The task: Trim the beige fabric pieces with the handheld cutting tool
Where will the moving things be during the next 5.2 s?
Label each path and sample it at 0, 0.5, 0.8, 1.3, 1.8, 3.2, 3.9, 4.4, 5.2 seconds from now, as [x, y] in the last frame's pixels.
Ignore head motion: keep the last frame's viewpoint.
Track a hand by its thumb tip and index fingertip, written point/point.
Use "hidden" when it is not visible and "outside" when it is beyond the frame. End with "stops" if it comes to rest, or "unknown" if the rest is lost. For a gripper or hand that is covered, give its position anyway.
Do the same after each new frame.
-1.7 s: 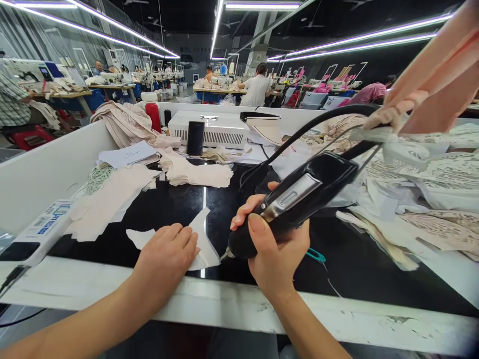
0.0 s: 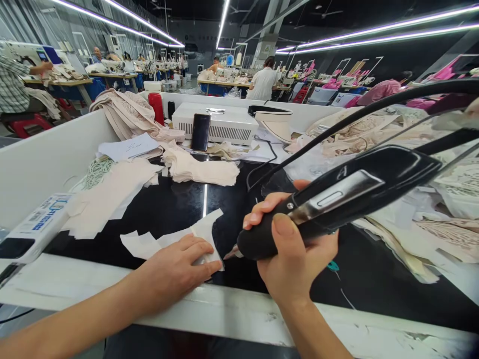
black handheld cutting tool: [329, 202] [308, 199] [305, 196] [289, 190] [311, 208] [312, 201] [289, 192] [276, 193] [279, 193]
beige fabric piece: [180, 241] [179, 241] [179, 239] [178, 239] [200, 285] [184, 289] [182, 291] [172, 285] [170, 286]
left hand: [204, 268]/[220, 265] [203, 266]/[220, 266] [205, 267]/[221, 266] [205, 268]/[221, 266] [206, 269]/[214, 266] [198, 269]/[212, 261] [198, 269]/[212, 261] [198, 251]/[207, 247] [192, 252]/[203, 247]
right hand: [268, 206]/[293, 189] [252, 203]/[280, 184] [251, 202]/[275, 191] [243, 197]/[262, 193] [254, 215]/[281, 190] [257, 208]/[280, 188] [235, 198]/[259, 193] [230, 197]/[255, 191] [229, 199]/[254, 191]

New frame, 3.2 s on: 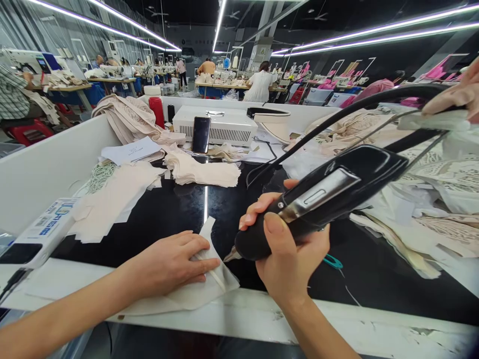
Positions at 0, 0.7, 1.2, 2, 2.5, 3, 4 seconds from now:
black handheld cutting tool: [316, 200] [293, 193] [277, 194] [281, 195] [280, 186] [272, 182] [285, 181]
beige fabric piece: [191, 291] [189, 293] [179, 287] [176, 288] [173, 288] [173, 289] [179, 284]
left hand: [204, 271]/[218, 263] [204, 271]/[218, 262] [203, 252]/[212, 249] [197, 254]/[208, 249] [199, 255]/[208, 250] [199, 256]/[208, 251] [201, 242]/[206, 241]
right hand: [262, 208]/[284, 189] [240, 200]/[264, 194] [235, 198]/[259, 192] [234, 201]/[258, 193] [234, 192]/[255, 186] [228, 185]/[246, 181] [247, 184]/[271, 181]

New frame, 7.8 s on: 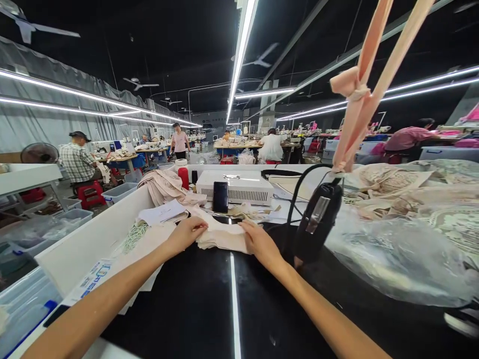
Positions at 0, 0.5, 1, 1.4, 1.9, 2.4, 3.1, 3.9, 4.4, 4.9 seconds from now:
beige fabric piece: [146, 249] [146, 249] [148, 259] [144, 261] [185, 310] [186, 350] [185, 358] [190, 309] [189, 329] [194, 332]
left hand: [211, 225]/[208, 226] [202, 235]/[206, 233] [159, 236]/[157, 231] [162, 228]/[160, 228] [186, 268]/[180, 271] [209, 290]/[197, 299] [214, 293]/[203, 307] [181, 307]/[175, 316] [221, 319]/[222, 328] [229, 329]/[238, 333]
right hand: [236, 229]/[236, 222] [252, 244]/[236, 230] [229, 273]/[211, 268] [206, 289]/[200, 283] [209, 274]/[200, 276] [207, 293]/[200, 298] [218, 344]/[209, 345] [224, 305]/[229, 305] outside unknown

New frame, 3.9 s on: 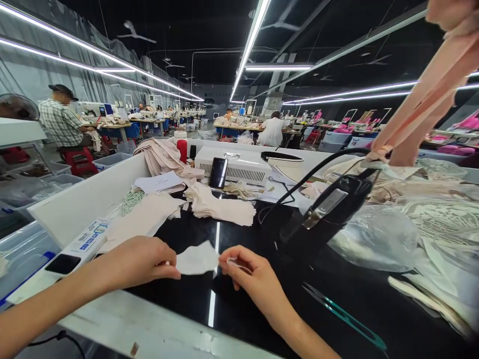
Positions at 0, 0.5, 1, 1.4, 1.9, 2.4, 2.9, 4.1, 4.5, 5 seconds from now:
black handheld cutting tool: [333, 211] [333, 211] [333, 211] [311, 217] [277, 209] [270, 206] [271, 208] [274, 207] stops
beige fabric piece: [191, 261] [186, 278] [189, 282] [192, 292] [190, 292] [188, 290] [187, 290] [184, 286] stops
left hand: [178, 261]/[171, 268] [211, 273]/[212, 278] [218, 280]/[225, 282] [228, 298]/[238, 303] [239, 301]/[236, 307] [238, 299]/[239, 307] [236, 304]/[242, 306] [238, 301]/[244, 301] [240, 303]/[244, 296] [240, 304]/[242, 293]
right hand: [218, 261]/[221, 262] [227, 302]/[226, 303] unknown

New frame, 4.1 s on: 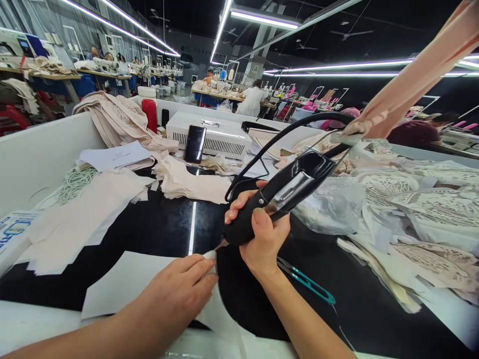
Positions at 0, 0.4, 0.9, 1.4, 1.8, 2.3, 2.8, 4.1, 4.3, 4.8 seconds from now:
black handheld cutting tool: [279, 196] [279, 197] [285, 196] [279, 198] [274, 200] [272, 203] [271, 203] [367, 256] [374, 259] [365, 250]
beige fabric piece: [152, 279] [152, 279] [152, 280] [152, 280] [151, 281] [150, 281] [151, 279] [142, 273] stops
left hand: [212, 283]/[218, 278] [214, 285]/[218, 274] [214, 285]/[216, 270] [211, 284]/[216, 270] [208, 281]/[215, 271] [206, 278]/[214, 270] [206, 275]/[214, 269] [224, 278]/[220, 286] [225, 276]/[223, 284] [219, 284]/[222, 285]
right hand: [251, 204]/[258, 190] [252, 204]/[258, 191] [257, 201]/[264, 190] [249, 204]/[257, 191] [245, 204]/[254, 191] [243, 210]/[248, 199] [240, 209]/[247, 198] [300, 259]/[299, 227] [303, 260]/[299, 234] [290, 245]/[298, 231]

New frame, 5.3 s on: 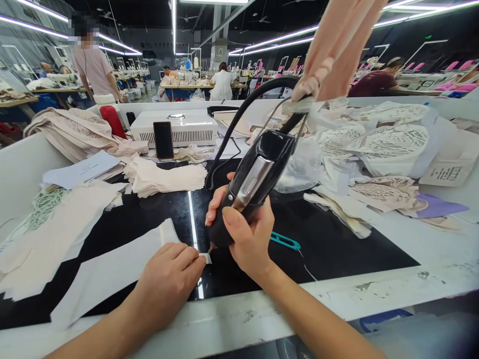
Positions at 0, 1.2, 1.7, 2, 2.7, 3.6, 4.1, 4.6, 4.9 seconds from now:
black handheld cutting tool: [253, 187] [257, 197] [260, 184] [234, 181] [248, 183] [246, 192] [250, 193] [251, 172] [238, 174]
beige fabric piece: [120, 271] [122, 266] [127, 268] [127, 267] [126, 268] [126, 269] [123, 268] [176, 253] [164, 271]
left hand: [199, 263]/[204, 263] [188, 264]/[193, 265] [187, 261]/[192, 267] [188, 260]/[191, 268] [188, 261]/[189, 271] [188, 260]/[190, 270] [184, 258]/[191, 259] [173, 259]/[181, 264] [187, 241]/[197, 222]
right hand: [216, 204]/[230, 196] [221, 216]/[232, 198] [225, 203]/[236, 179] [205, 198]/[218, 177] [216, 199]/[229, 178] [212, 210]/[225, 186] [217, 207]/[230, 184] [225, 178]/[235, 175] [211, 182]/[224, 178]

